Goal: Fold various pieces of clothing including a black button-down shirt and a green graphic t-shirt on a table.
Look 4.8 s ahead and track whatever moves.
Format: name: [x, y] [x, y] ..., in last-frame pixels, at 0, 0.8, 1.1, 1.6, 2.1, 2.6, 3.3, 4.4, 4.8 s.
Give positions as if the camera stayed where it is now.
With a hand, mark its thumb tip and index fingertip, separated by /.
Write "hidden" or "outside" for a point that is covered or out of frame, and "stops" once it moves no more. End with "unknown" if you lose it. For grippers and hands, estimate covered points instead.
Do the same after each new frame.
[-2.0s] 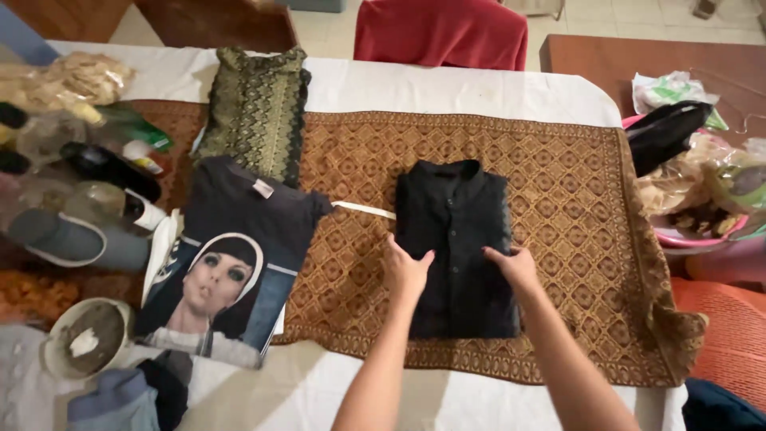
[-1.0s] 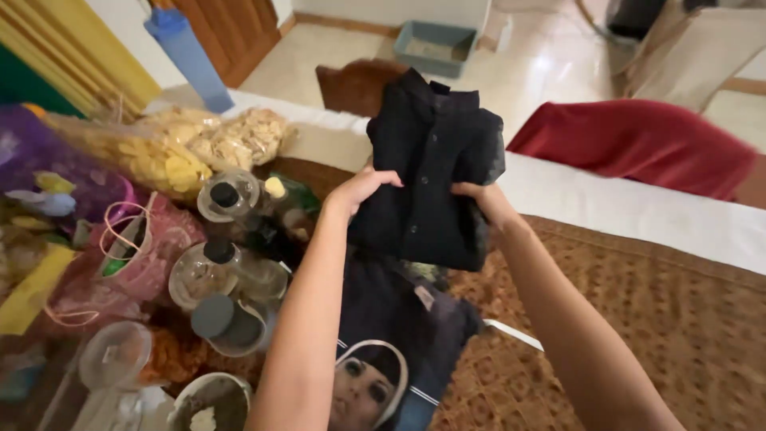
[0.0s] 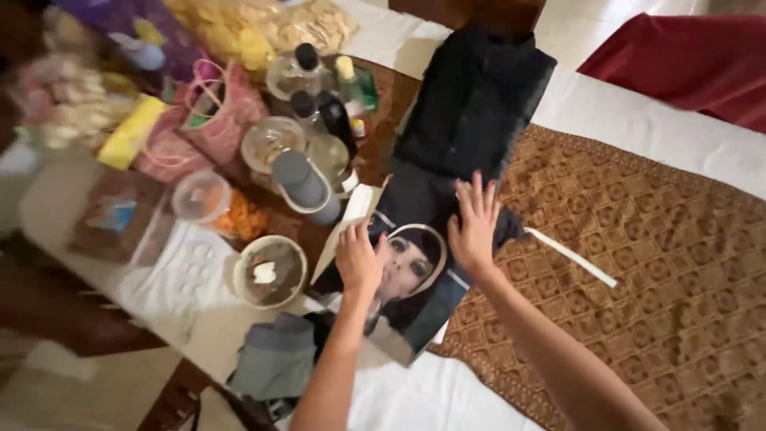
folded graphic t-shirt with a woman's face: [416, 254] [403, 268] [403, 271] [433, 300] stops
left hand: [383, 236]/[368, 221] [339, 301]/[325, 299] [402, 289]/[389, 255] [460, 324]/[458, 285] outside outside outside unknown
right hand: [454, 216]/[458, 181] [378, 248]/[375, 219] [402, 246]/[402, 213] [543, 314]/[560, 280] outside outside outside unknown

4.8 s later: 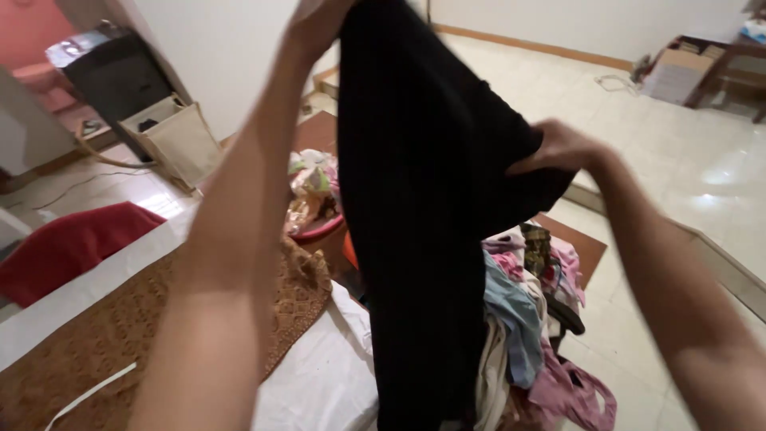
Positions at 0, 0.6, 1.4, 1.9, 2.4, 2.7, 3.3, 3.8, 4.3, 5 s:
black trousers: [425, 204] [194, 259] outside [112, 323] [102, 319] [135, 335] [162, 340] [151, 332] [104, 331] [90, 324]
right hand: [514, 170]/[511, 150] [243, 60]/[214, 46] [11, 37]/outside [222, 288]/[188, 295] [193, 248]/[163, 253] [239, 338]/[215, 329] [277, 334]/[251, 337] [257, 345]/[223, 324] [178, 338]/[160, 335] [149, 333]/[133, 323]

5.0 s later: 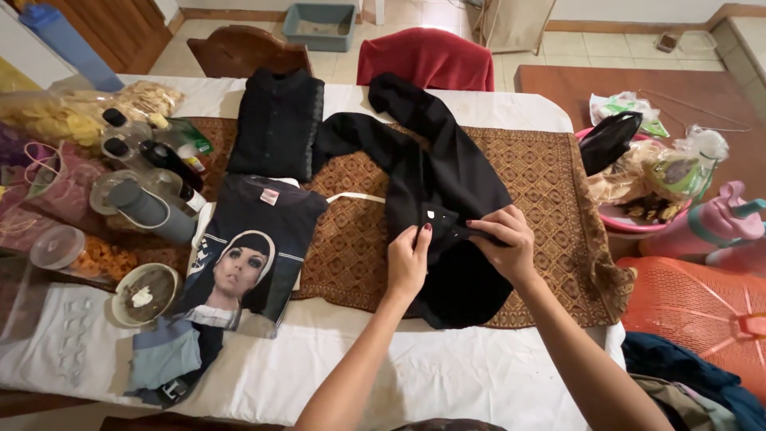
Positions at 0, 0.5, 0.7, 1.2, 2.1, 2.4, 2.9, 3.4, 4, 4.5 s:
black trousers: [445, 192] [438, 196] [442, 197] [441, 196] [444, 199] [442, 196] [442, 216] [441, 224] [446, 221] [443, 227]
left hand: [431, 225]/[425, 236] [419, 223]/[418, 245] [418, 223]/[415, 246] [434, 231]/[437, 229] [448, 247]/[447, 236] [450, 248]/[452, 235] [420, 324]/[438, 314] [443, 295]/[422, 291] [426, 292]/[425, 290] [422, 297]/[422, 295]
right hand: [470, 236]/[472, 222] [485, 237]/[485, 231] [487, 241]/[488, 236] [501, 238]/[501, 234] [482, 245]/[471, 241] [481, 244]/[473, 236] [476, 321]/[465, 313] [456, 300]/[448, 295] [437, 291]/[442, 280] [437, 292]/[436, 288]

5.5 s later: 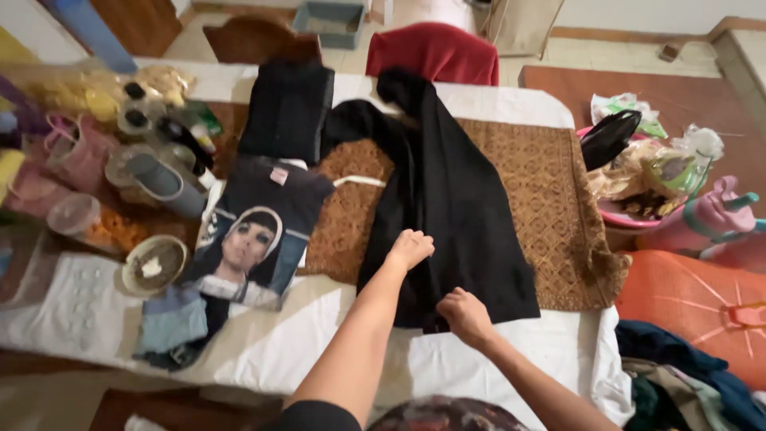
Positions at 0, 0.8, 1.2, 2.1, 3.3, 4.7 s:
black trousers: [443, 210] [443, 207] [436, 191] [454, 153] [434, 211] [434, 76]
left hand: [427, 250]/[425, 252] [369, 311]/[387, 301] [344, 260]/[363, 263] [321, 84]/[321, 67] [447, 164]/[471, 142] outside
right hand: [445, 311]/[445, 313] [491, 313]/[479, 298] [532, 268]/[517, 255] [631, 117]/[615, 110] [512, 156]/[473, 110] outside

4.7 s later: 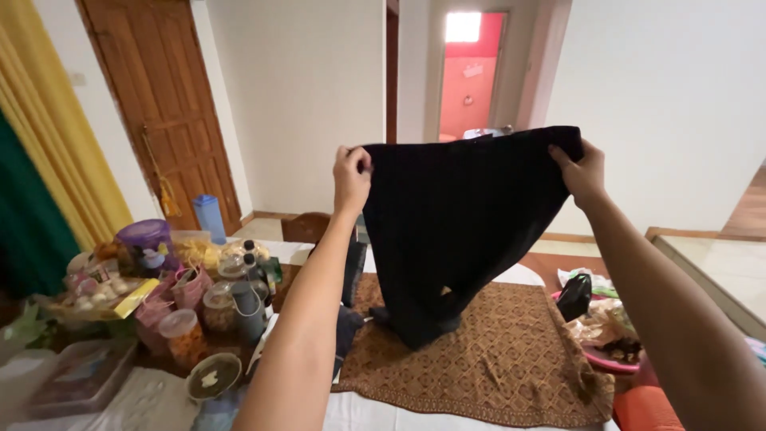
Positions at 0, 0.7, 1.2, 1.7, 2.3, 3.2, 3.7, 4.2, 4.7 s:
black trousers: [455, 227] [502, 291] [725, 405] [632, 427] [513, 349] [457, 303] [458, 326] [461, 326] [460, 340]
left hand: [370, 170]/[367, 166] [364, 150]/[358, 133] outside [388, 67]/[380, 49] [399, 162]/[389, 153] [401, 229]/[396, 230] [407, 262]/[404, 261] [413, 256]/[407, 253] [436, 283]/[433, 271]
right hand: [552, 150]/[555, 144] [641, 156]/[649, 146] outside [765, 80]/outside [660, 185]/[677, 174] [511, 241]/[516, 235] [496, 271]/[500, 270] [491, 272]/[500, 259] [478, 283]/[485, 272]

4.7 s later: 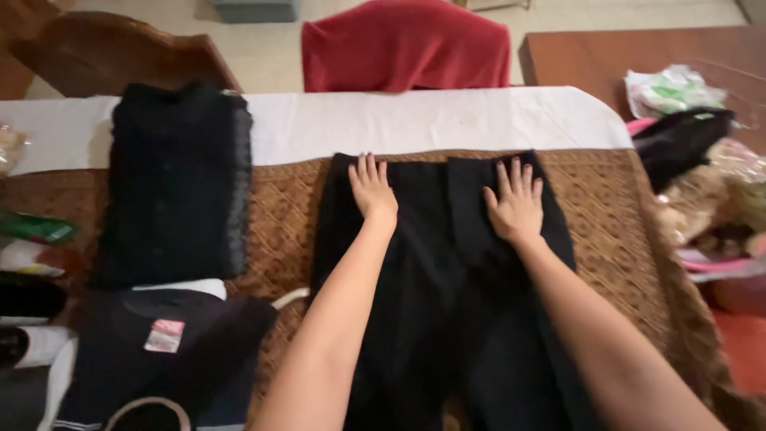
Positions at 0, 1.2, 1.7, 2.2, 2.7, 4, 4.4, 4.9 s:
black trousers: [449, 323] [441, 408] [427, 406] [400, 400] [411, 389] [390, 323] [383, 366] outside
left hand: [397, 190]/[389, 163] [564, 266]/[545, 222] [403, 236]/[405, 187] [377, 261]/[362, 220] [364, 263]/[366, 221] [353, 280]/[323, 258] [365, 408]/[350, 392] outside
right hand: [484, 194]/[500, 166] outside outside outside outside [338, 231]/[329, 203] [349, 362]/[342, 329] outside

